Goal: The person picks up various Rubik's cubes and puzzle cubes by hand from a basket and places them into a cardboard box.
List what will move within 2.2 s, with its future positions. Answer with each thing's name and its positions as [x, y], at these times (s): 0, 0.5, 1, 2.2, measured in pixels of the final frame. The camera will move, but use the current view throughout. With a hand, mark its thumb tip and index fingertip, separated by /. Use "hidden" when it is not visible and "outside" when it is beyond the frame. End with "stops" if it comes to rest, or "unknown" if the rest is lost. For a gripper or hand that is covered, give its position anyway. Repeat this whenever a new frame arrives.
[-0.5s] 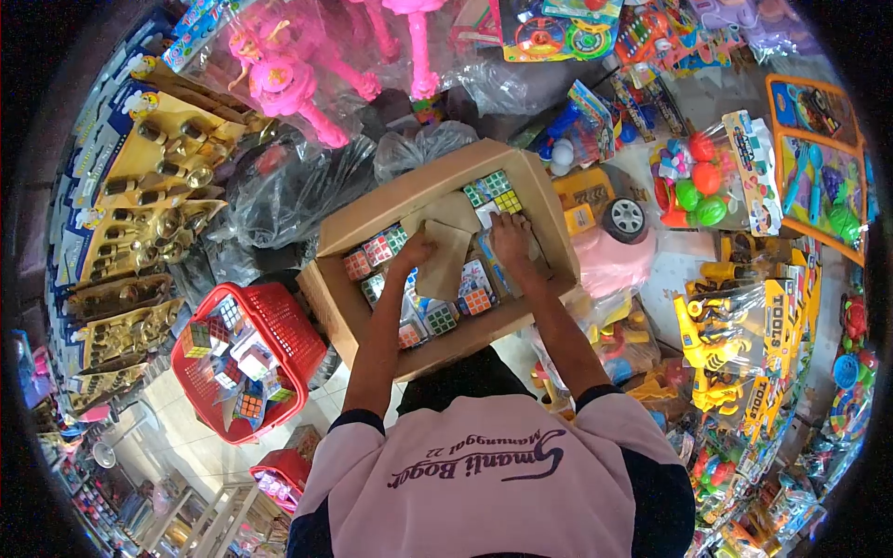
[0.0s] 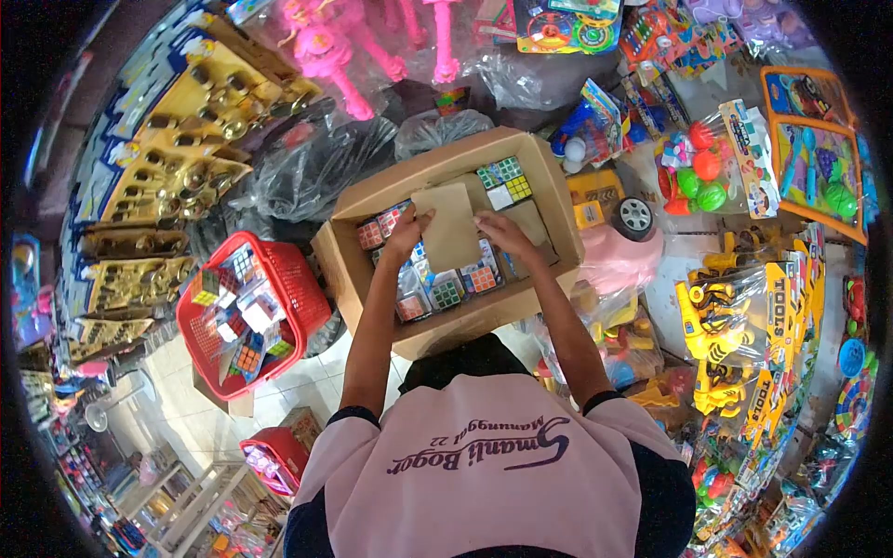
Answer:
square brown cardboard sheet: [451, 232] [452, 269] [443, 275] [415, 280]
left hand: [433, 213]/[433, 204] [438, 279]/[436, 269] [419, 279]/[423, 271] [399, 278]/[394, 267]
right hand: [475, 227]/[478, 213] [478, 276]/[478, 259] [475, 271]/[459, 270] [424, 244]/[423, 244]

